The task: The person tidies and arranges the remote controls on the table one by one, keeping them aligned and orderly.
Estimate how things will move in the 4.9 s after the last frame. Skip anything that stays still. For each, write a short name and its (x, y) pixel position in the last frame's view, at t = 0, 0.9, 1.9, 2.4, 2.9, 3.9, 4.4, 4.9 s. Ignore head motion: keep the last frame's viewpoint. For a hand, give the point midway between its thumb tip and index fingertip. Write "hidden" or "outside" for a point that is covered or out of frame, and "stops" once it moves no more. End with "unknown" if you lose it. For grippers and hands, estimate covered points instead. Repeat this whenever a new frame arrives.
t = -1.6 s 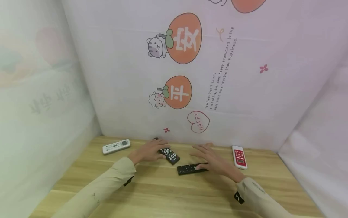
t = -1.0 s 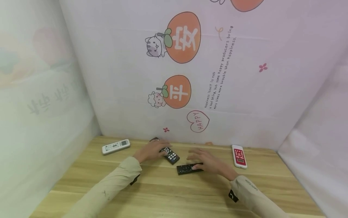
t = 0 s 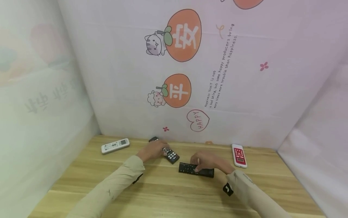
slim black remote with dark buttons: (196, 170) (200, 166) (202, 166) (203, 169) (202, 174) (204, 179) stops
right hand: (196, 169) (201, 161) (206, 161) (208, 164) (207, 170) (209, 174) (209, 175) (208, 172)

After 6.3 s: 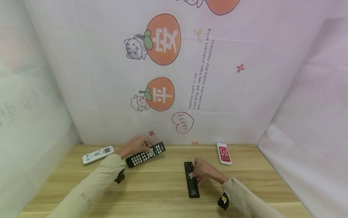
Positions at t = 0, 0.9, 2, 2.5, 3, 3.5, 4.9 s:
black remote with white buttons: (146, 155) (153, 162) (164, 174) stops
left hand: (156, 149) (156, 148) (164, 160) (162, 163) stops
right hand: (195, 172) (195, 173) (194, 171) (194, 171) (194, 171) (196, 166) (218, 147)

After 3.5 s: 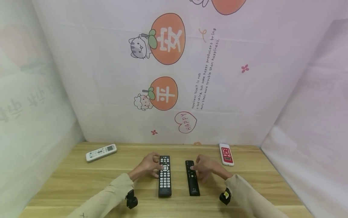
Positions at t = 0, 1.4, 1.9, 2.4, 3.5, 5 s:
red and white remote: (227, 154) (227, 154) (227, 156) (227, 158) (216, 157) (208, 174)
right hand: (198, 166) (221, 148) unknown

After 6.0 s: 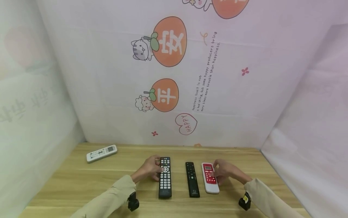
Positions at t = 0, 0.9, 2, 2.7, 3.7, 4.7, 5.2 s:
white remote with gray display: (102, 153) (102, 153) (102, 153) (102, 153) (102, 153) (106, 159) (108, 161)
left hand: (165, 164) (168, 165) (168, 165) (151, 157) (120, 146) unknown

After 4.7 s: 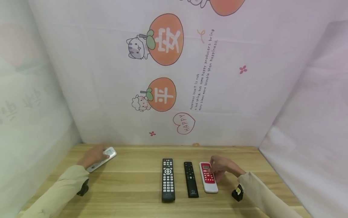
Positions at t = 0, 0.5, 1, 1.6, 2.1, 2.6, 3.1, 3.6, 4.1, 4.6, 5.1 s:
white remote with gray display: (103, 160) (105, 162) (114, 160) (125, 159) (131, 164) (140, 167) (146, 174) (149, 177) stops

